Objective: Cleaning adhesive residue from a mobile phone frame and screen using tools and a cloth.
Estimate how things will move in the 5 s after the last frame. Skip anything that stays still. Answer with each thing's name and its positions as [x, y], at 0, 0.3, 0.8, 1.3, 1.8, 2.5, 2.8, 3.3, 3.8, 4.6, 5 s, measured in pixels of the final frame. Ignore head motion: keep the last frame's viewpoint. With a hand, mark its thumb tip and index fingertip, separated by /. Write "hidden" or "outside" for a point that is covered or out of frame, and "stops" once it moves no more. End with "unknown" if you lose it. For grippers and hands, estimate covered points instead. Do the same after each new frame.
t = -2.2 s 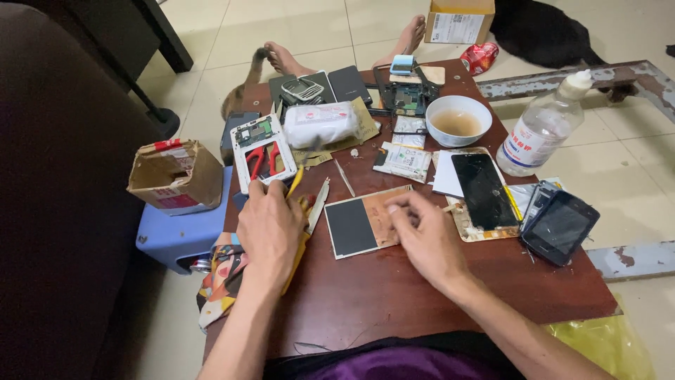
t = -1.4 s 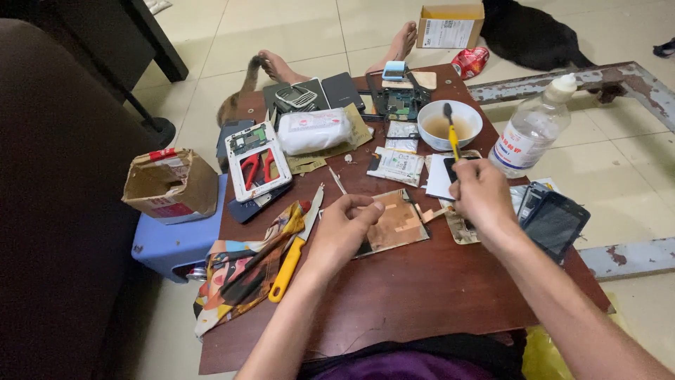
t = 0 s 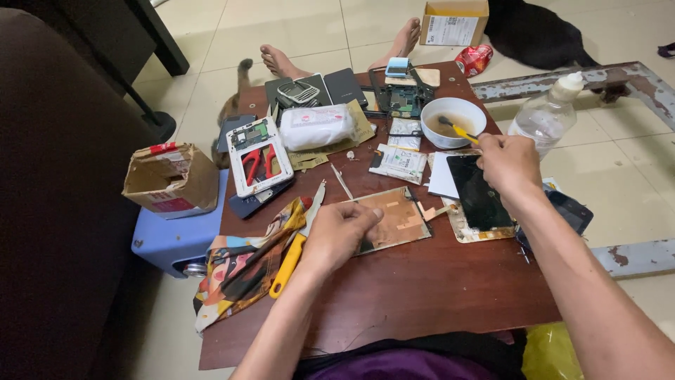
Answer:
yellow-handled toothbrush: [466, 135] [466, 136] [464, 137] [473, 145] [473, 142] [466, 147] [464, 153] [467, 140] [464, 147] [429, 155] [351, 189]
left hand: [374, 218]/[376, 225] [359, 209]/[358, 207] [369, 218]/[370, 218] [367, 218]/[368, 218] [370, 221]/[371, 221] [371, 223]/[372, 222] [372, 224]/[373, 225] [371, 223]/[372, 226] [378, 223]/[380, 239] [383, 211]/[389, 228] [345, 203]/[356, 198]
right hand: [488, 138]/[474, 160] [492, 142]/[477, 162] [490, 144]/[474, 163] [494, 161]/[476, 182] [494, 166]/[478, 170] [484, 174]/[466, 180] [480, 180]/[462, 188] [482, 177]/[463, 182] [475, 179]/[456, 188] [442, 194]/[421, 201] [377, 254]/[376, 250]

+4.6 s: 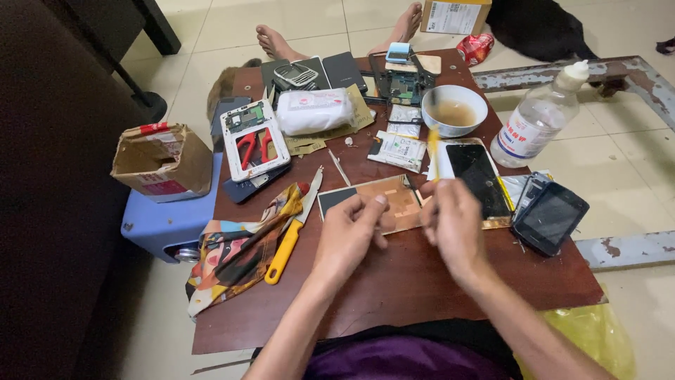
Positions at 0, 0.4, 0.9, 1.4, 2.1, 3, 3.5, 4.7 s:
yellow-handled toothbrush: [433, 145] [354, 177] [341, 198] [340, 198] [352, 239] [366, 241] [357, 213] [378, 215]
left hand: [386, 200]/[391, 217] [348, 191]/[358, 187] [336, 212]/[348, 203] [327, 207]/[346, 204] [334, 246]/[359, 241] [348, 246]/[371, 242] [344, 220]/[365, 216] [365, 221]/[375, 232]
right hand: [445, 184]/[424, 191] [378, 243]/[377, 239] [407, 219]/[408, 198] [405, 220]/[407, 198] [407, 219]/[408, 199] [409, 219]/[408, 200] [414, 217]/[407, 200] [434, 215]/[431, 174]

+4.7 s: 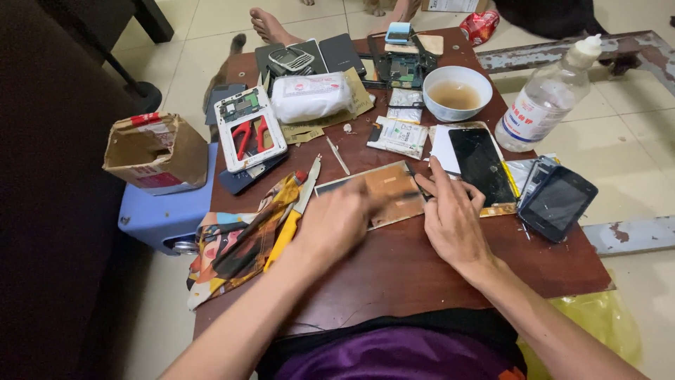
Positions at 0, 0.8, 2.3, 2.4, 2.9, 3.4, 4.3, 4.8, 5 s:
yellow-handled toothbrush: [378, 202] [364, 198] [339, 210] [337, 198] [353, 218] [348, 208] [310, 184] [312, 194] [313, 193]
left hand: [364, 208]/[375, 219] [355, 207]/[366, 208] [325, 220]/[342, 213] [324, 211]/[341, 201] [335, 226]/[359, 223] [336, 219]/[356, 212] [330, 195]/[319, 209] [325, 206]/[300, 206] [326, 208]/[304, 206]
right hand: [435, 201]/[432, 158] [424, 196]/[406, 174] [407, 205]/[405, 191] [406, 205]/[405, 191] [407, 205]/[404, 191] [397, 212]/[402, 191] [405, 188]/[414, 170] [431, 207]/[426, 188] [427, 206]/[418, 197]

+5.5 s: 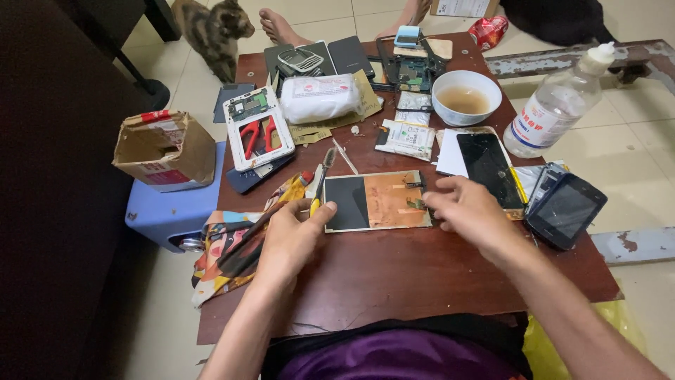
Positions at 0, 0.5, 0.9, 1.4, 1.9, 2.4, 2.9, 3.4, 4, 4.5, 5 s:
phone screen panel with copper back and white front: [377, 202] [376, 201] [381, 192] [378, 185] [404, 185] [398, 208] stops
yellow-handled toothbrush: [319, 190] [315, 190] [317, 191] [302, 191] [298, 185] [389, 219] [387, 217] [381, 216] [376, 195] [380, 201] [366, 208]
left hand: [334, 208]/[314, 209] [328, 208]/[312, 212] [330, 211]/[317, 216] [314, 203]/[316, 216] [295, 205]/[310, 212] [380, 244]/[393, 227] [378, 234]/[395, 214] [376, 235]/[392, 209] [363, 217]/[379, 192] [370, 223]/[385, 200] [361, 224]/[379, 203]
right hand: [423, 196]/[442, 187] [439, 186]/[452, 199] [445, 198]/[444, 167] [430, 188]/[414, 173] [458, 160]/[452, 162] [444, 205]/[430, 198] [436, 201]/[432, 195] stops

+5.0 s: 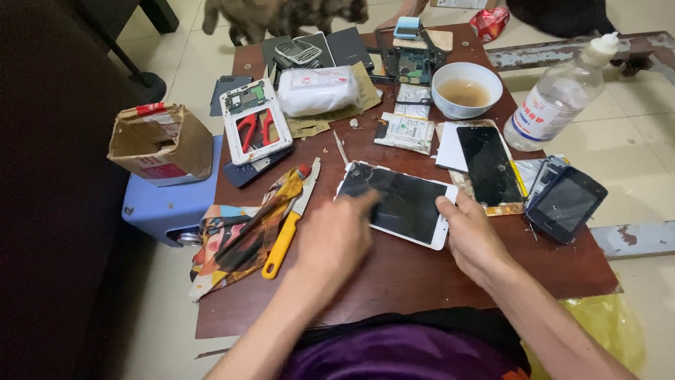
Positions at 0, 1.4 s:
phone screen panel with copper back and white front: [397, 205] [409, 216]
yellow-handled toothbrush: [364, 203] [316, 165]
left hand: [359, 219]/[377, 197] [329, 182]/[342, 200]
right hand: [434, 195]/[431, 187] [452, 172]/[436, 182]

